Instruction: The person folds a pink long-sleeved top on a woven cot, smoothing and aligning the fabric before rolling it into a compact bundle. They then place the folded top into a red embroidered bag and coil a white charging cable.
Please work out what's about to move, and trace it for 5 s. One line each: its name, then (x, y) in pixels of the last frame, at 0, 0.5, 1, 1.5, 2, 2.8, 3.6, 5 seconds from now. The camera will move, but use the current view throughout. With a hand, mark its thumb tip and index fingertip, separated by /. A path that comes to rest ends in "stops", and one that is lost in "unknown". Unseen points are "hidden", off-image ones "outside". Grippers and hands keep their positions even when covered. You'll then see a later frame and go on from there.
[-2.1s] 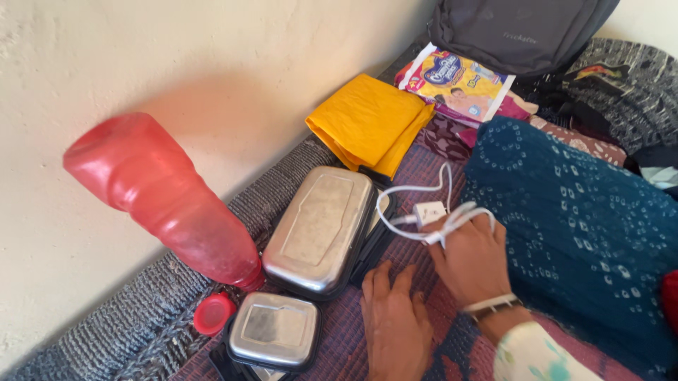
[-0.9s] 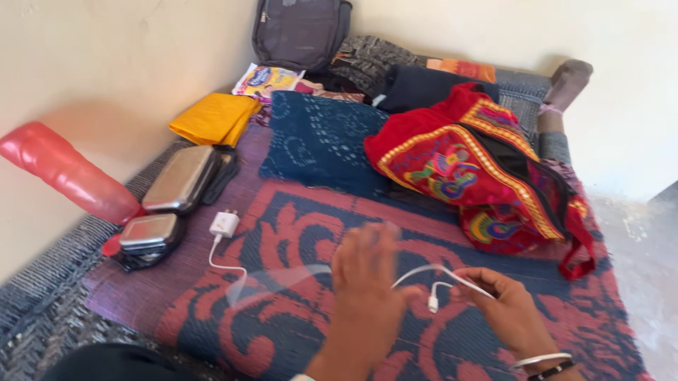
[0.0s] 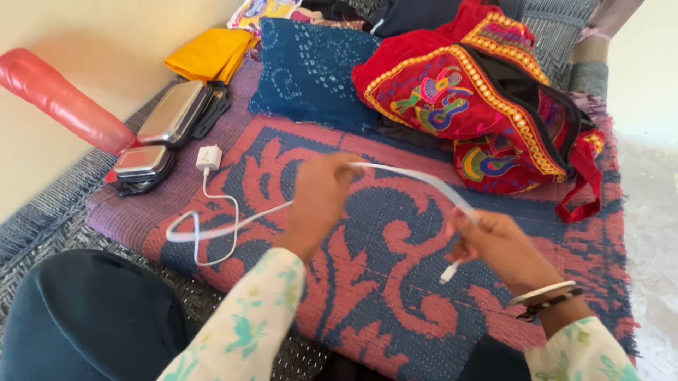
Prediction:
white charger with cable: (209, 159) (214, 152) (207, 157) (207, 155) (208, 156) (206, 160) (263, 186) (324, 237)
left hand: (356, 169)/(363, 169) (405, 270)/(416, 252) (397, 269)/(392, 259) (395, 234)/(385, 229) (413, 233)/(419, 232) (399, 210)/(393, 204) (418, 293)/(423, 290) (410, 285)/(402, 290)
right hand: (456, 208)/(444, 228) (494, 180)/(474, 166) (423, 213)/(403, 201) (423, 214)/(395, 208) (491, 179)/(432, 190) (429, 211)/(389, 249) (488, 192)/(473, 179) (497, 184)/(480, 168)

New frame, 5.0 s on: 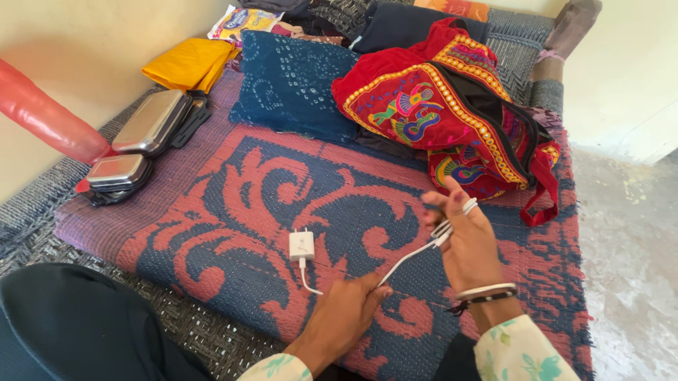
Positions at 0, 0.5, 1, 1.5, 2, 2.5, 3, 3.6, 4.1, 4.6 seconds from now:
white charger with cable: (302, 246) (402, 224) (390, 227) (328, 222) (382, 133) (395, 138) (362, 70) (310, 110) (322, 44) (310, 58)
left hand: (385, 289)/(379, 295) (369, 243)/(367, 232) (372, 221)/(378, 209) (330, 199)/(334, 204) (299, 140)/(296, 135) (274, 83)/(280, 74) (190, 40)/(195, 34) (250, 76)/(249, 87) outside (26, 2)/outside
right hand: (459, 189)/(445, 176) (387, 234)/(375, 216) (401, 216)/(380, 248) (473, 180)/(453, 180) (446, 159)/(439, 144) (430, 162)/(432, 165) (458, 145)/(460, 116) (424, 138)/(462, 106) (372, 93)/(376, 87) (564, 164)/(566, 169)

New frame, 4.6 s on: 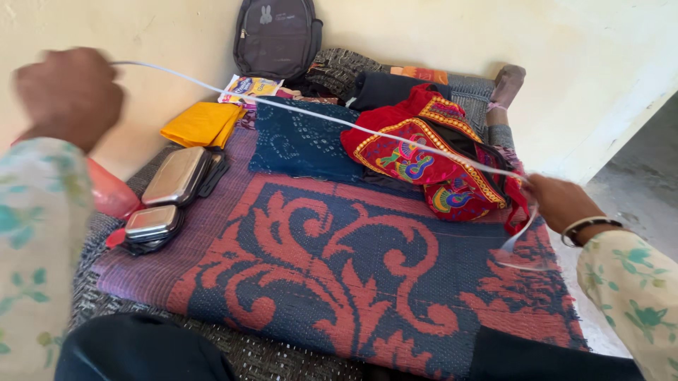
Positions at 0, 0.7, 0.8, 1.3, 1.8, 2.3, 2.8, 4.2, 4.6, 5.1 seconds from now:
white charger with cable: (339, 123) (354, 249) (354, 252) (333, 223) (323, 238) (376, 262) (382, 248) (394, 307) (444, 251) (428, 252)
left hand: (112, 89)/(98, 85) (376, 225)/(384, 199) (383, 230)/(388, 209) (355, 182)/(351, 191) (329, 201)/(316, 196) (394, 219)/(392, 225) (395, 271)/(392, 271) (422, 271)/(420, 270) (439, 270)/(434, 271) (424, 256)/(408, 249)
right hand: (525, 189)/(527, 193) (391, 212)/(396, 225) (397, 214)/(400, 225) (449, 239)/(443, 248) (456, 226)/(442, 229) (477, 219)/(463, 226) (484, 217)/(466, 211) (466, 215)/(451, 203) (450, 226)/(459, 204) (431, 248)/(432, 246)

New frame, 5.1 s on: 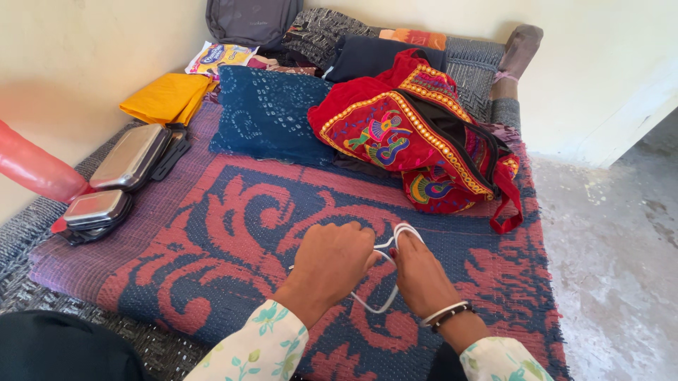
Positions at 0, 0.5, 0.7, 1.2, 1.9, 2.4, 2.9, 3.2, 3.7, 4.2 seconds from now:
white charger with cable: (388, 254) (393, 258) (379, 249) (353, 209) (270, 213) (266, 212) (273, 217) (272, 220) (272, 219) (276, 225)
left hand: (379, 261)/(362, 250) (375, 245)/(358, 235) (372, 226)/(355, 231) (277, 189)/(262, 171) (367, 198)/(383, 186) (389, 280)/(396, 271) (401, 270)/(394, 260) (370, 235)/(376, 224) (381, 244)/(389, 245) (373, 279)/(370, 278)
right hand: (394, 249)/(397, 245) (394, 251)/(377, 271) (405, 235)/(394, 256) (463, 192)/(461, 210) (456, 196)/(453, 214) (480, 195)/(455, 183) (419, 227)/(406, 211) (407, 232)/(379, 248) (426, 215)/(392, 216) (452, 214)/(442, 202)

